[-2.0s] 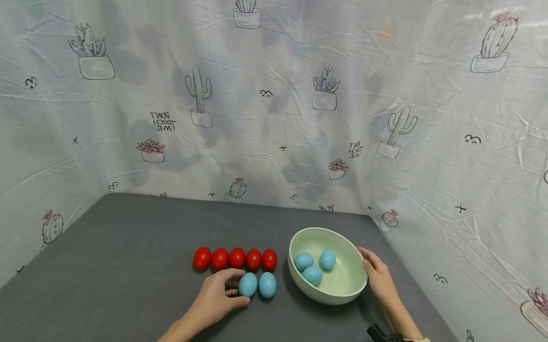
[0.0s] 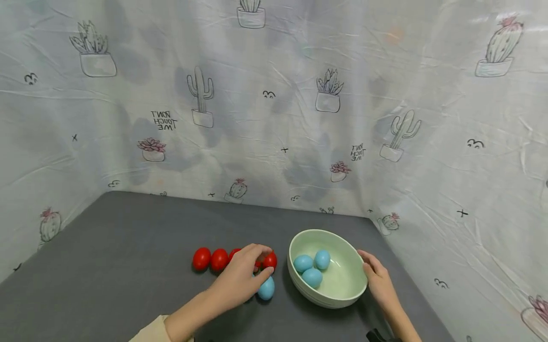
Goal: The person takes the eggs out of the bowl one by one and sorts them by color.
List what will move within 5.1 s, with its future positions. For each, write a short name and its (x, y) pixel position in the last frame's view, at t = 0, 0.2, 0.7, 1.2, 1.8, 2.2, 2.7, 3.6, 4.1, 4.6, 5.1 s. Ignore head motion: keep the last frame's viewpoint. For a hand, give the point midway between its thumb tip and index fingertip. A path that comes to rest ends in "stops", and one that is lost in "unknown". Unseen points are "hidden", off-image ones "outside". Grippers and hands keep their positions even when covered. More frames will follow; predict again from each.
light blue egg: (322, 259) (322, 259) (322, 259) (322, 259) (322, 259) (328, 262) (340, 266) (350, 278) (349, 284) (350, 282) (348, 260)
left hand: (272, 263) (292, 255) (329, 254) (333, 253) (333, 249) (335, 257) (340, 266) (349, 280) (352, 285) (353, 285) (351, 260)

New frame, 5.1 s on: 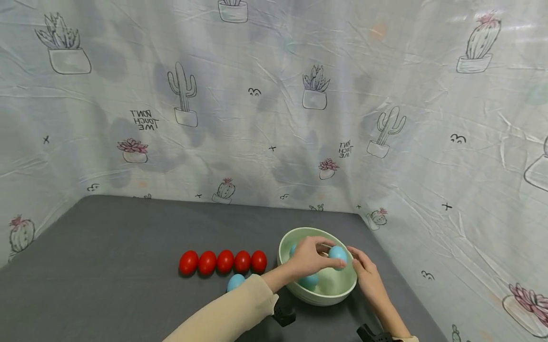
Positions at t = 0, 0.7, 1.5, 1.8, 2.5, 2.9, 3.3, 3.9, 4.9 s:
light blue egg: (337, 257) (274, 250) (221, 274) (219, 280) (219, 286) (221, 289) (221, 288) (221, 289) (226, 292)
left hand: (340, 258) (272, 247) (220, 271) (219, 278) (219, 285) (219, 289) (219, 288) (218, 288) (267, 254)

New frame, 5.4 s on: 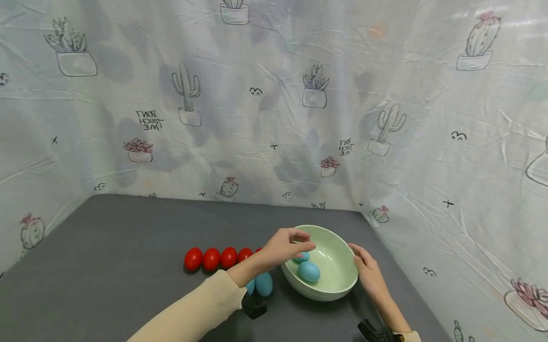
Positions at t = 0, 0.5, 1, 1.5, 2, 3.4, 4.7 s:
light blue egg: (309, 272) (309, 272) (309, 272) (329, 284) (332, 282) (336, 280) (335, 263)
left hand: (310, 243) (320, 247) (326, 257) (335, 271) (328, 282) (334, 282) (335, 264)

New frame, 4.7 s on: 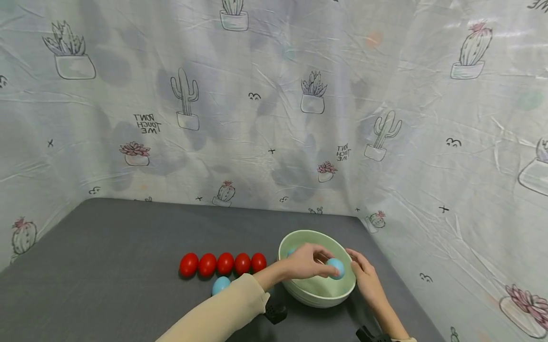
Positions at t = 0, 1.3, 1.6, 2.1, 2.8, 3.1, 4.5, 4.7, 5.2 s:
light blue egg: (335, 269) (207, 279) (202, 284) (201, 291) stops
left hand: (335, 270) (204, 280) (199, 286) (200, 293) (199, 292) (207, 283) (315, 250) stops

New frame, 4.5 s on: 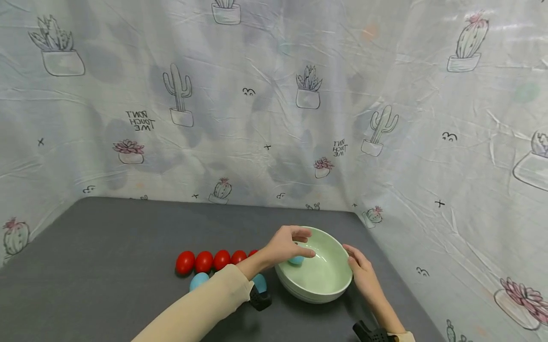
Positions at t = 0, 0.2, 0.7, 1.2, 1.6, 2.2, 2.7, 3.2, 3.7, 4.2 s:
light blue egg: (295, 258) (295, 258) (295, 258) (321, 265) (331, 272) (336, 276) (337, 278) (335, 265) (283, 240) (214, 239)
left hand: (312, 245) (314, 247) (314, 248) (326, 261) (330, 272) (334, 281) (336, 281) (335, 268) (279, 241) (209, 238)

